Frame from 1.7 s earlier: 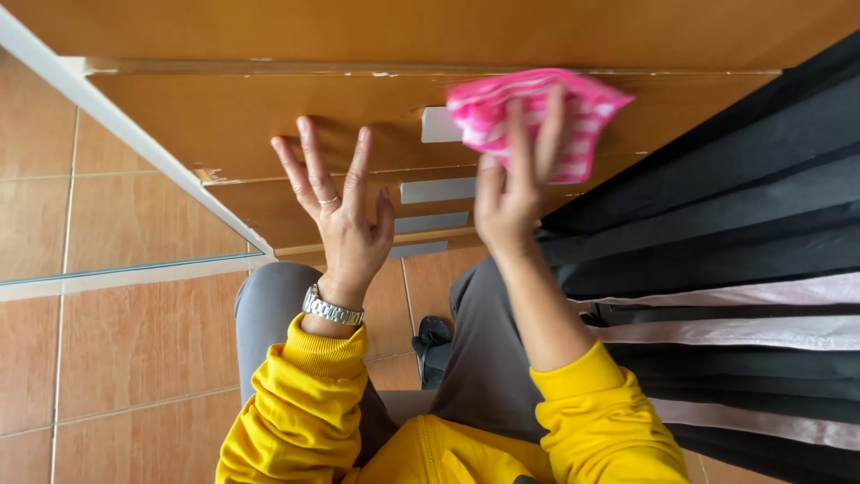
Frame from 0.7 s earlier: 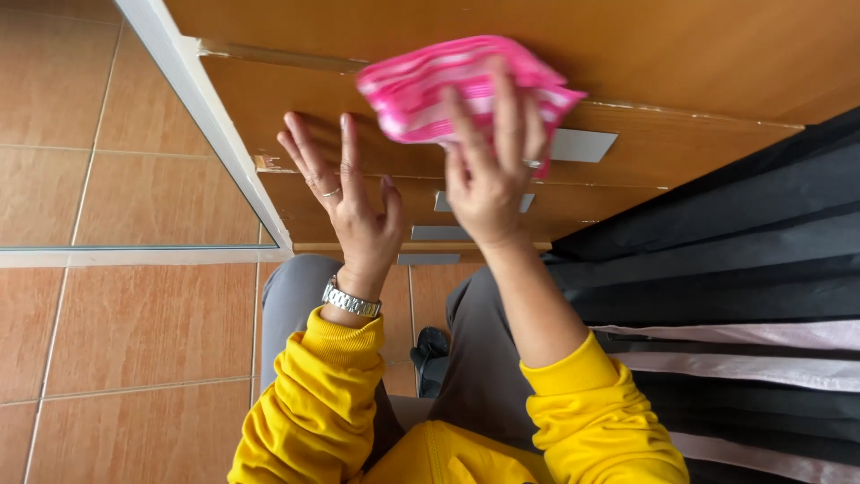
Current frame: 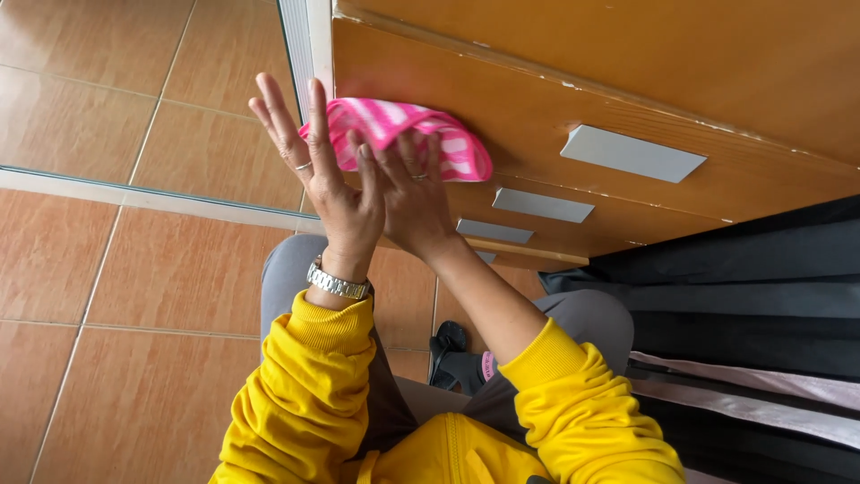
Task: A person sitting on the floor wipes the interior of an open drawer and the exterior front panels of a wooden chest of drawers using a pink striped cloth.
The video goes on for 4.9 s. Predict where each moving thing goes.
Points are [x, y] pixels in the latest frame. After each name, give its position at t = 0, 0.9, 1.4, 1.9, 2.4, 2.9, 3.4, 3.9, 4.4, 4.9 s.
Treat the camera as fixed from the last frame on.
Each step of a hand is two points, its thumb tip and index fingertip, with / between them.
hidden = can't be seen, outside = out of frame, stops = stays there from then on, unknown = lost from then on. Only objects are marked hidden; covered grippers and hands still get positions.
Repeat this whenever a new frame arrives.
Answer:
pink striped cloth: [400, 138] [660, 209] [640, 196] [728, 198] [838, 129] [708, 104] [607, 93] [828, 176] [754, 126] [758, 106]
left hand: [357, 150]/[318, 86] [431, 165]/[432, 106] [451, 169]/[453, 115] [465, 172]/[478, 118] [472, 98]/[483, 41] [454, 107]/[461, 68] [449, 109]/[463, 66] [434, 121]/[459, 81] [430, 128]/[456, 79] [499, 139]/[459, 85]
right hand: [361, 183]/[357, 143] [605, 205]/[670, 204] [589, 198]/[646, 191] [681, 205]/[733, 197] [774, 152]/[842, 133] [624, 131]/[686, 87] [566, 132]/[590, 87] [775, 181]/[840, 173] [693, 146]/[741, 111] [682, 151]/[731, 111]

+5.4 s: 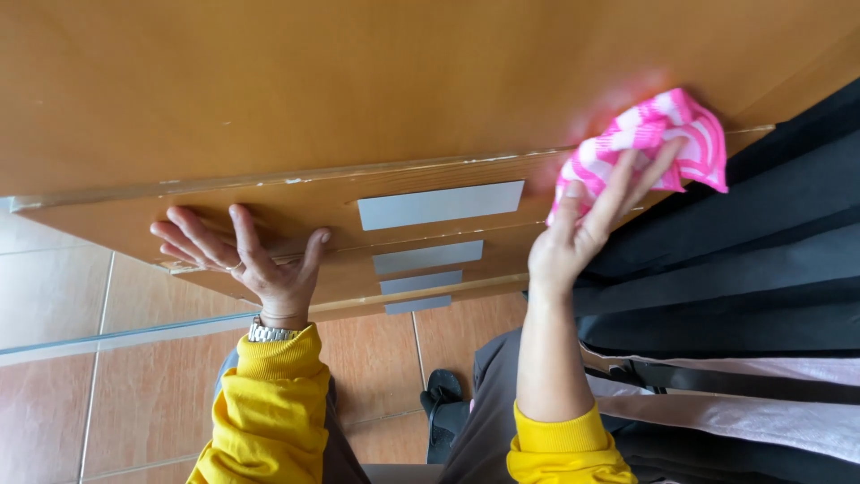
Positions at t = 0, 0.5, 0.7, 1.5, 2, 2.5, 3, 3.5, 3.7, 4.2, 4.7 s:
pink striped cloth: [645, 148] [417, 202] [543, 163] [500, 190] [654, 184] [368, 167] [676, 106] [584, 113] [722, 139] [333, 121] [157, 86]
left hand: [336, 221]/[242, 206] [331, 214]/[240, 208] [331, 219]/[243, 204] [330, 217]/[241, 204] [336, 221]/[240, 205] [325, 221]/[252, 198] [307, 229]/[266, 198] [295, 230]/[259, 198] [298, 236]/[276, 202] [207, 243]/[131, 210] [187, 254]/[94, 220]
right hand: [569, 181]/[625, 145] [392, 240]/[388, 199] [482, 192]/[509, 150] [466, 222]/[482, 177] [621, 204]/[668, 181] [333, 208]/[316, 170] [602, 131]/[647, 108] [518, 160]/[546, 121] [662, 153]/[722, 129] [307, 189]/[298, 136] [169, 160]/[83, 108]

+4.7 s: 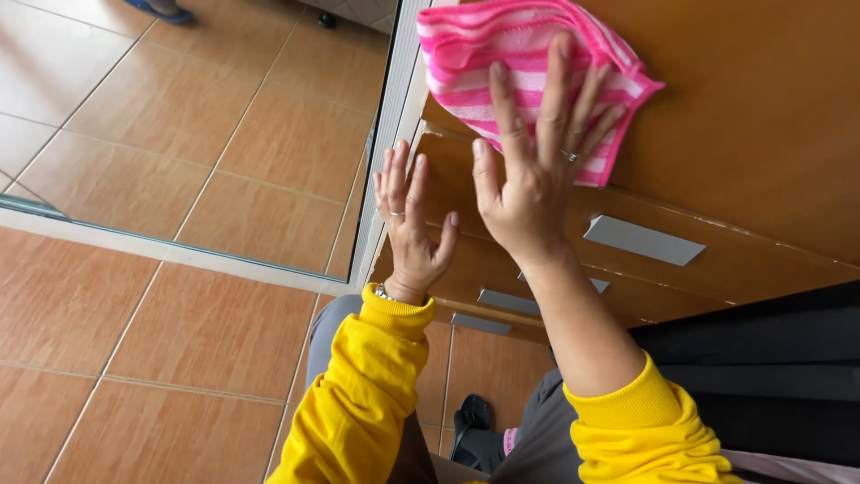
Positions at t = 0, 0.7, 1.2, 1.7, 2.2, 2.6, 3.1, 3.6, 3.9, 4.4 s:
pink striped cloth: [532, 83] [593, 133] outside outside outside [600, 195] [755, 244] [499, 188] [659, 220] [709, 249]
left hand: [457, 209]/[426, 158] [484, 175]/[478, 130] [476, 176]/[496, 142] [468, 184]/[496, 148] [460, 186]/[494, 145] [464, 190]/[495, 146] [471, 189]/[462, 152] [442, 188]/[403, 149] [464, 190]/[432, 150] [532, 210]/[519, 177]
right hand: [473, 133]/[485, 80] [551, 167]/[570, 123] [828, 153]/outside [825, 146]/outside outside [573, 227]/[594, 199] [690, 262]/[736, 233] [496, 215]/[473, 187] [635, 251]/[644, 218] [646, 257]/[684, 232]

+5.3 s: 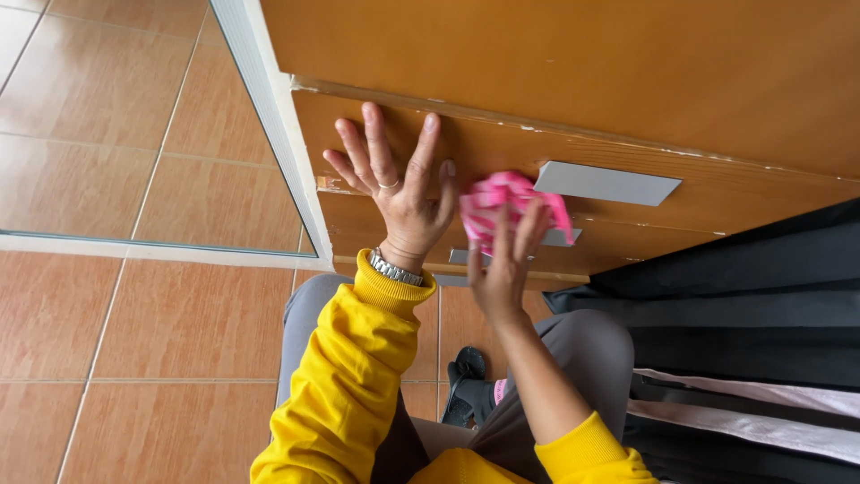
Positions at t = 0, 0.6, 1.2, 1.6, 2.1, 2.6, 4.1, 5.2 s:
pink striped cloth: [511, 211] [422, 186] [550, 221] [537, 220] [676, 226] [677, 218] [784, 191] [599, 217]
left hand: [450, 158]/[436, 118] [399, 162]/[409, 137] [419, 159]/[449, 133] [418, 161]/[453, 141] [420, 164]/[458, 139] [419, 162]/[418, 132] [457, 175]/[428, 150] [447, 174]/[424, 143]
right hand: [473, 237]/[498, 201] [383, 232]/[378, 192] [512, 237]/[559, 211] [502, 233]/[550, 207] [620, 229]/[679, 221] [629, 225]/[676, 214] [731, 208]/[778, 195] [546, 224]/[588, 205]

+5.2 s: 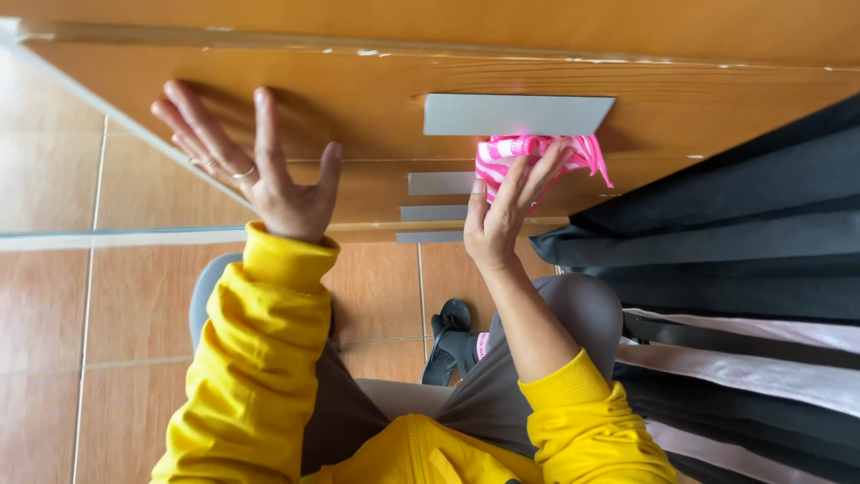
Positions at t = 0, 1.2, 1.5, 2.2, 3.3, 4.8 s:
pink striped cloth: [535, 164] [471, 169] [579, 160] [594, 167] [534, 161] [626, 180]
left hand: [339, 133]/[270, 95] [337, 144]/[292, 96] [343, 144]/[286, 97] [348, 148]/[296, 97] [342, 139]/[284, 92] [333, 128]/[280, 97]
right hand: [477, 179]/[514, 150] [439, 196]/[463, 161] [515, 174]/[563, 154] [548, 183]/[592, 158] [470, 185]/[517, 161] [643, 171]/[666, 167]

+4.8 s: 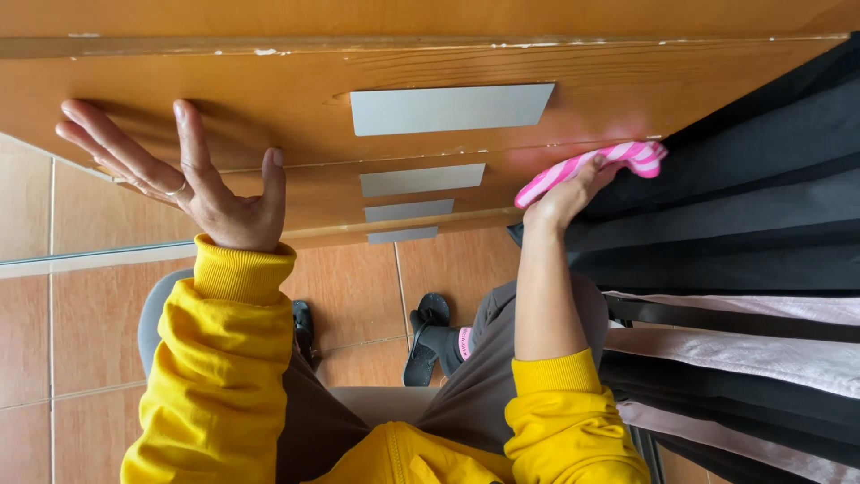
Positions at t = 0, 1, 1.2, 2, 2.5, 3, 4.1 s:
pink striped cloth: [591, 168] [728, 82] [724, 102] [520, 179] [481, 200] [512, 176] [491, 158]
left hand: [267, 136]/[192, 108] [265, 149]/[189, 121] [272, 147]/[197, 119] [278, 146]/[177, 118] [277, 145]/[198, 116] [274, 147]/[200, 121] [273, 143]/[208, 113]
right hand: [606, 157]/[631, 152] [670, 122]/[723, 83] [674, 122]/[726, 104] [526, 170]/[550, 170] [526, 177]/[507, 177] [508, 193]/[531, 158] [429, 188]/[471, 154]

